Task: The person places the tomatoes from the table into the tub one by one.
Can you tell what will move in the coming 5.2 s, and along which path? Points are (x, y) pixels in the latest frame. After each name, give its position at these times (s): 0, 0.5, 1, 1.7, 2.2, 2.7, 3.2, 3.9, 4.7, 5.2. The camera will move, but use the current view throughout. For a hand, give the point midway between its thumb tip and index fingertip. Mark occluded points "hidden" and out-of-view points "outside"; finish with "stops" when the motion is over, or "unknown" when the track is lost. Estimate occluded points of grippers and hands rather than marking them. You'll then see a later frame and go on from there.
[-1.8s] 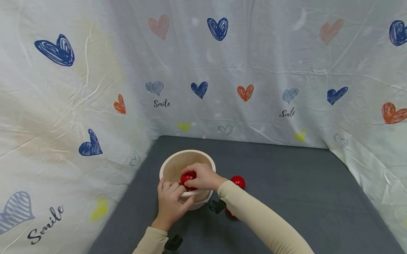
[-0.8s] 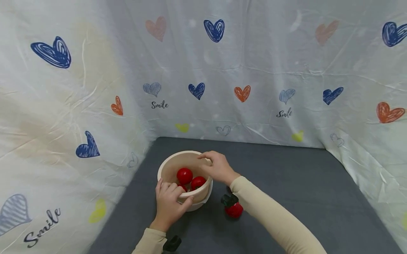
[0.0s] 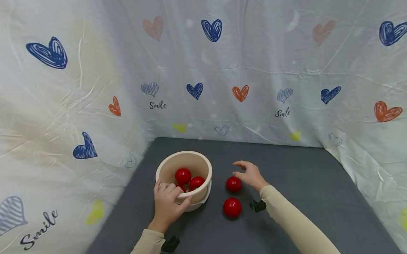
red tomato: (234, 184) (233, 184) (233, 184) (234, 184) (233, 183) (228, 170) (215, 153) (195, 156) (186, 174) (187, 184)
right hand: (221, 167) (218, 180) (219, 181) (219, 180) (219, 179) (215, 166) (202, 150) (182, 153) (172, 169) (173, 170)

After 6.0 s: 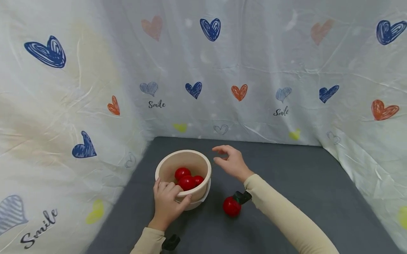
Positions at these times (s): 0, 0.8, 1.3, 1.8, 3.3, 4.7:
red tomato: (231, 206) (231, 206) (231, 206) (231, 206) (231, 193) (189, 168)
right hand: (202, 153) (227, 168) (220, 191) (216, 198) (217, 186) (175, 163)

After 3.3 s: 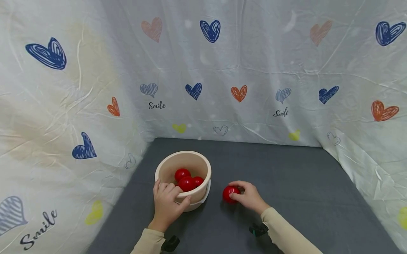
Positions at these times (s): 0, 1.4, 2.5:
red tomato: (231, 194) (189, 169) (194, 171)
right hand: (217, 187) (175, 164) (202, 163)

